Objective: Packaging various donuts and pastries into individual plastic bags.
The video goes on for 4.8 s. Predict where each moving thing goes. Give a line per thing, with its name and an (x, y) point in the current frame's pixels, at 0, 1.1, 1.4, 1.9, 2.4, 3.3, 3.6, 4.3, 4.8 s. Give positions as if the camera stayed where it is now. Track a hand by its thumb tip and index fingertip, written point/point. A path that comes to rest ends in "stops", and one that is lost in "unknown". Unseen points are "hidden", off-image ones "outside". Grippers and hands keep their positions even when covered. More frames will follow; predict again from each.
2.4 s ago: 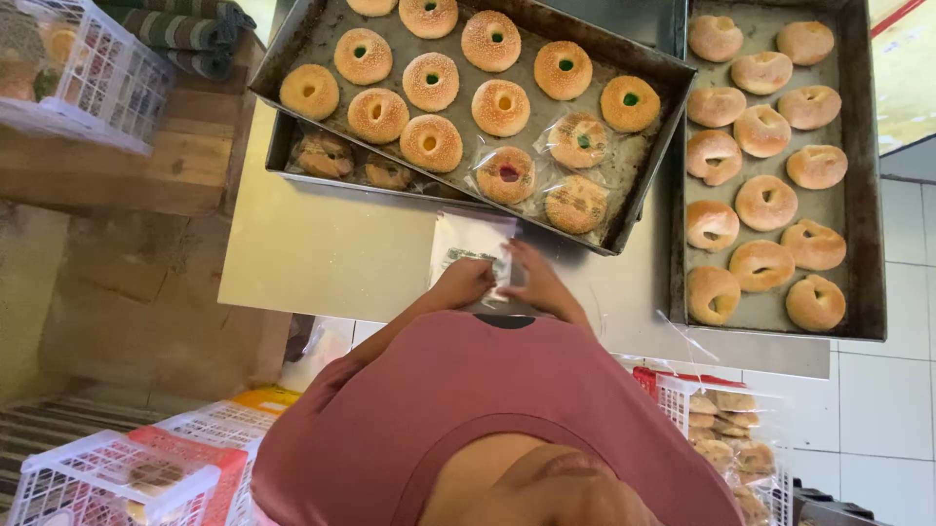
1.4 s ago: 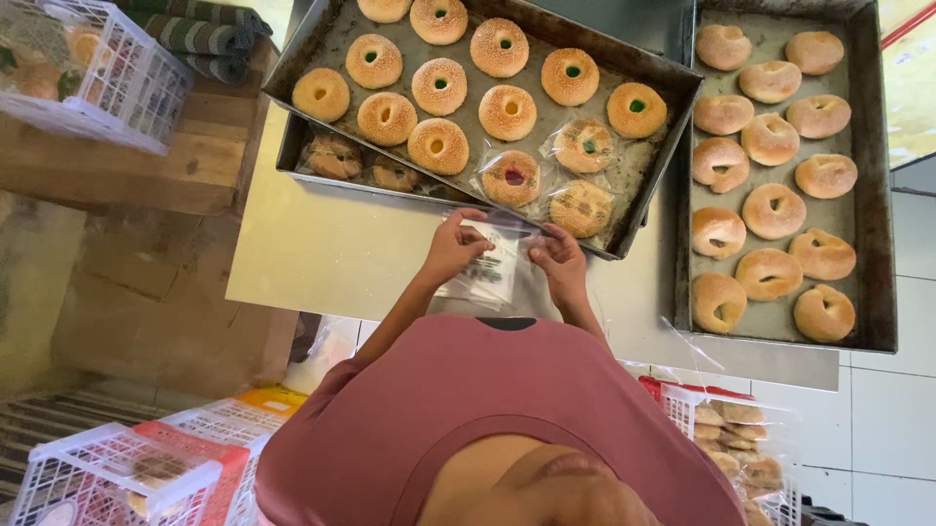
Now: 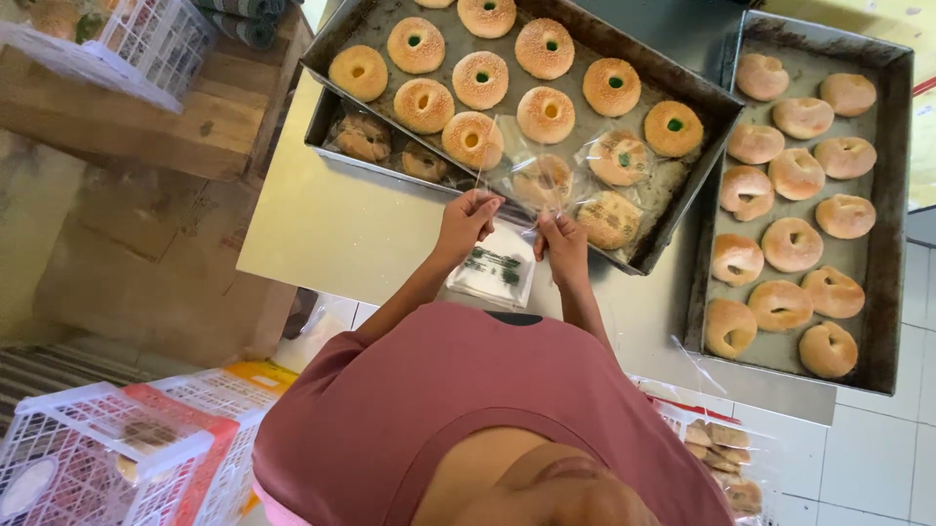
sesame donut with yellow filling: (472, 140) (472, 140) (472, 140) (472, 140) (472, 140) (465, 130) (480, 136) (480, 189) (480, 174)
clear printed plastic bag: (529, 172) (461, 255) (462, 259) (403, 244) (401, 227) (390, 128) (404, 138) (435, 132) (437, 129)
left hand: (496, 204)/(499, 202) (438, 218)/(442, 209) (439, 243)/(443, 238) (391, 204)/(396, 205) (384, 208)/(396, 208) (400, 171)/(405, 152) (403, 179)/(412, 153) (438, 172)/(443, 142) (459, 188)/(470, 164)
right hand: (544, 215)/(538, 227) (483, 229)/(488, 223) (500, 234)/(504, 218) (490, 288)/(489, 273) (480, 138)/(491, 124) (468, 127)/(482, 116) (492, 133)/(493, 124) (516, 187)/(500, 168) (526, 184)/(500, 166)

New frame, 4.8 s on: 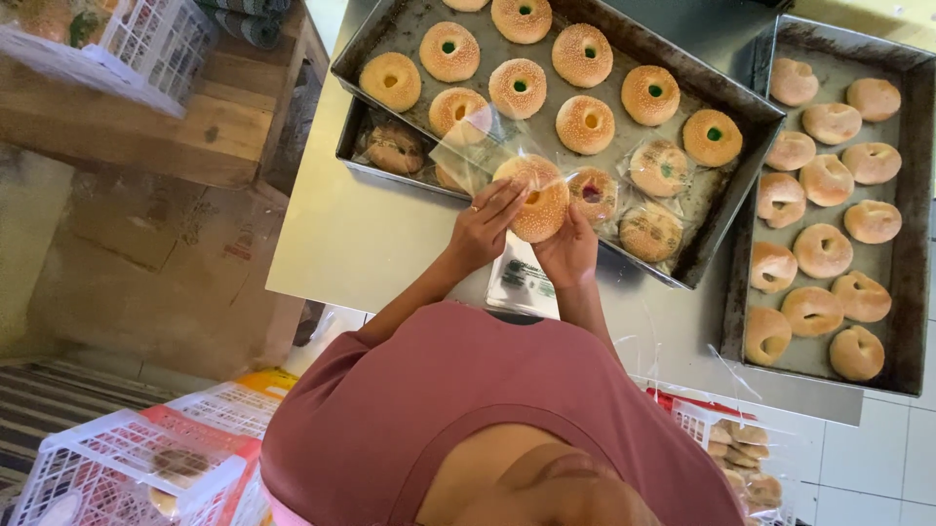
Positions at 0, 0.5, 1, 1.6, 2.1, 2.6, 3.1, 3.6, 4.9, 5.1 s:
sesame donut with yellow filling: (531, 199) (531, 181) (520, 194) (510, 207) (502, 249) (509, 258) (521, 266) (529, 256) (540, 253) (542, 257)
clear printed plastic bag: (490, 155) (525, 171) (517, 192) (510, 205) (505, 241) (509, 249) (522, 257) (531, 244) (539, 246) (544, 250)
left hand: (510, 213)/(525, 190) (528, 238)/(558, 224) (522, 235)/(549, 202) (488, 222)/(503, 162) (475, 228)/(478, 170) (483, 218)/(499, 217) (501, 228)/(521, 230) (493, 213)/(514, 212) (520, 216)/(538, 198) (517, 216)/(535, 197)
right hand: (572, 206)/(545, 188) (570, 212)/(555, 190) (553, 212)/(540, 201) (508, 267)/(547, 204) (501, 264)/(508, 228) (562, 238)/(531, 231) (558, 237)/(557, 238) (579, 229)/(576, 231) (589, 175)/(580, 177) (611, 180)/(598, 186)

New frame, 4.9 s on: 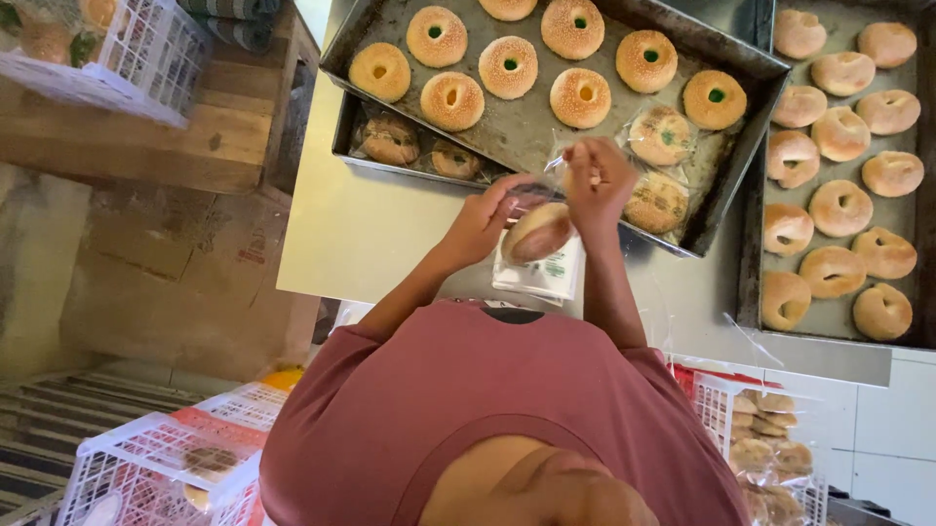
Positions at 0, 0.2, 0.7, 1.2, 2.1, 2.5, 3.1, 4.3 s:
sesame donut with yellow filling: (537, 234) (539, 237) (513, 253) (501, 249) (508, 242) (517, 231) (522, 231) (516, 115)
clear printed plastic bag: (535, 226) (540, 230) (521, 242) (509, 237) (511, 235) (518, 225) (523, 228) (516, 115)
left hand: (513, 197)/(530, 177) (510, 197)/(527, 176) (473, 198)/(493, 183) (464, 191)/(481, 177) (467, 185)/(486, 170) (465, 184)/(484, 165) (461, 190)/(473, 197) (470, 116)/(475, 115)
right hand: (580, 148)/(572, 151) (604, 151)/(591, 159) (712, 175)/(695, 179) (728, 171)/(711, 178) (555, 224)/(560, 181) (576, 200)/(566, 177) (588, 199)/(586, 200) (551, 143)/(557, 144)

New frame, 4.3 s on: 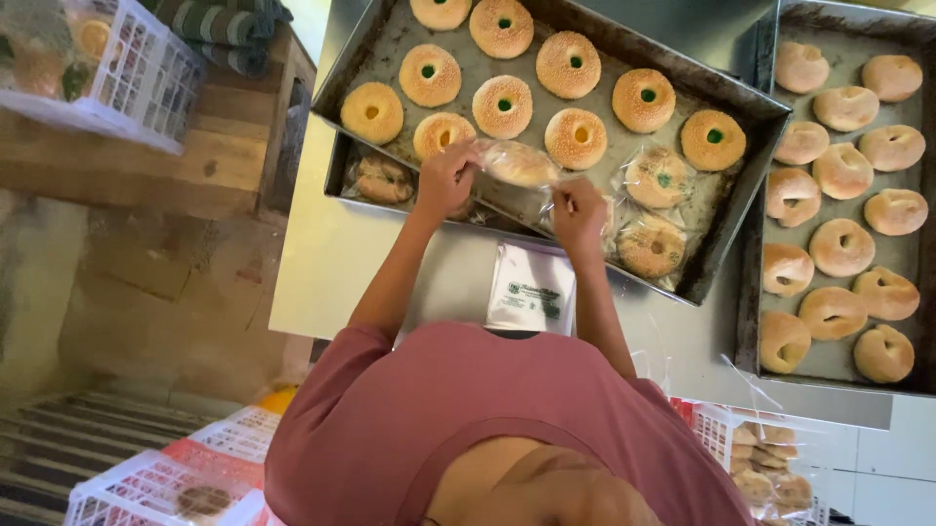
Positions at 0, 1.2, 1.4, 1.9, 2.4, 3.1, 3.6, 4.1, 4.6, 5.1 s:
sesame donut with yellow filling: (518, 164) (510, 184) stops
clear printed plastic bag: (518, 164) (510, 184) stops
clear printed plastic bag: (532, 291) (532, 291) (532, 291) (532, 291) (528, 301) (533, 304) (537, 300) (550, 267) (539, 242) (549, 260)
left hand: (471, 163)/(477, 162) (511, 335)/(536, 309) (514, 334)/(539, 306) (518, 309)/(534, 296) (518, 306)/(524, 302) (521, 291)/(527, 280) (518, 268)/(516, 272) (517, 281)/(525, 270) (517, 270)/(514, 258) (528, 288)/(511, 247)
right hand: (553, 189)/(559, 190) (682, 376)/(692, 387) (665, 390)/(662, 404) (696, 361)/(693, 369) (562, 320)/(575, 286) (574, 282)/(573, 273) (582, 274)/(583, 268) (617, 259)/(614, 260) (512, 301)/(532, 272) (547, 276)/(559, 265)

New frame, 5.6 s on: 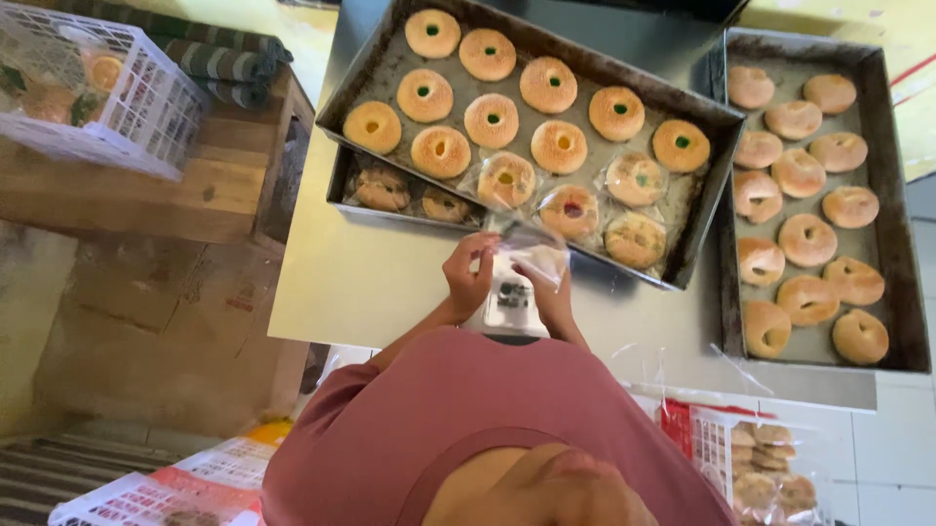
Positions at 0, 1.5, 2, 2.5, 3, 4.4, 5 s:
sesame donut with yellow filling: (559, 148) (559, 148) (547, 145) (549, 144) (547, 143) (525, 274) (519, 255)
clear printed plastic bag: (529, 254) (415, 237) (438, 241) (431, 238) (431, 239) (484, 195) (500, 201)
left hand: (490, 247)/(491, 242) (409, 260)/(419, 224) (420, 262)/(433, 229) (415, 261)/(429, 229) (415, 260)/(427, 228) (479, 227)/(491, 197) (490, 242)/(499, 219)
right hand: (527, 271)/(519, 265) (573, 135)/(572, 129) (576, 129)/(579, 134) (568, 125)/(573, 137) (575, 118)/(577, 134) (547, 240)/(515, 232) (559, 233)/(527, 226)

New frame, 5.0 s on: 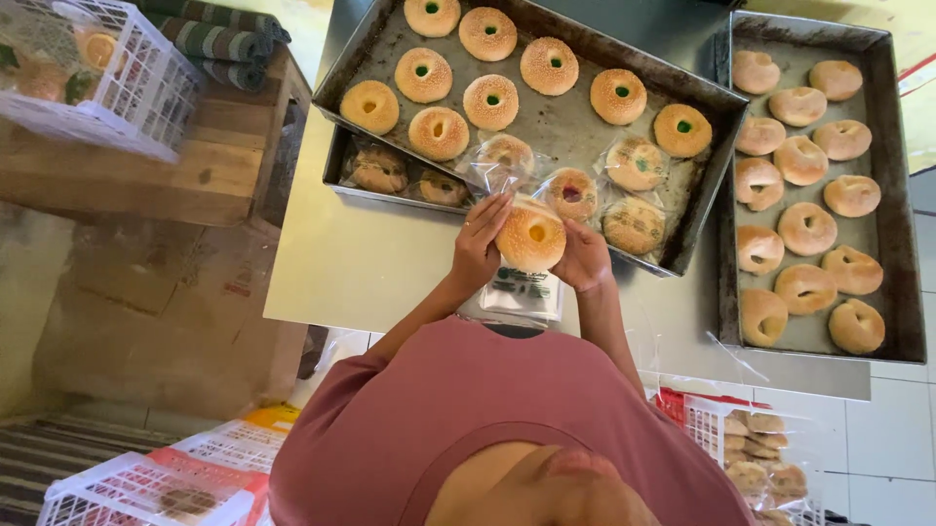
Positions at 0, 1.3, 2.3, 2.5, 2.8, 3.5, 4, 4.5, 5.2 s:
sesame donut with yellow filling: (529, 237) (526, 212) (512, 205) (501, 205) (490, 210) (494, 266) (500, 267) (510, 274) (524, 246)
clear printed plastic bag: (509, 183) (517, 190) (508, 204) (502, 203) (491, 207) (494, 257) (501, 258) (511, 265) (525, 235)
left hand: (498, 225)/(508, 201) (513, 251)/(534, 234) (512, 250)/(531, 218) (491, 236)/(499, 199) (473, 229)/(470, 179) (464, 240)/(460, 195) (477, 237)/(487, 230) (490, 241)/(501, 243) (489, 200)/(497, 191)
right hand: (568, 218)/(535, 210) (563, 236)/(544, 209) (548, 215)/(529, 206) (540, 229)/(516, 218) (525, 248)/(540, 235) (504, 263)/(506, 240) (515, 252)/(521, 231) (534, 247)/(530, 245) (583, 204)/(594, 193)

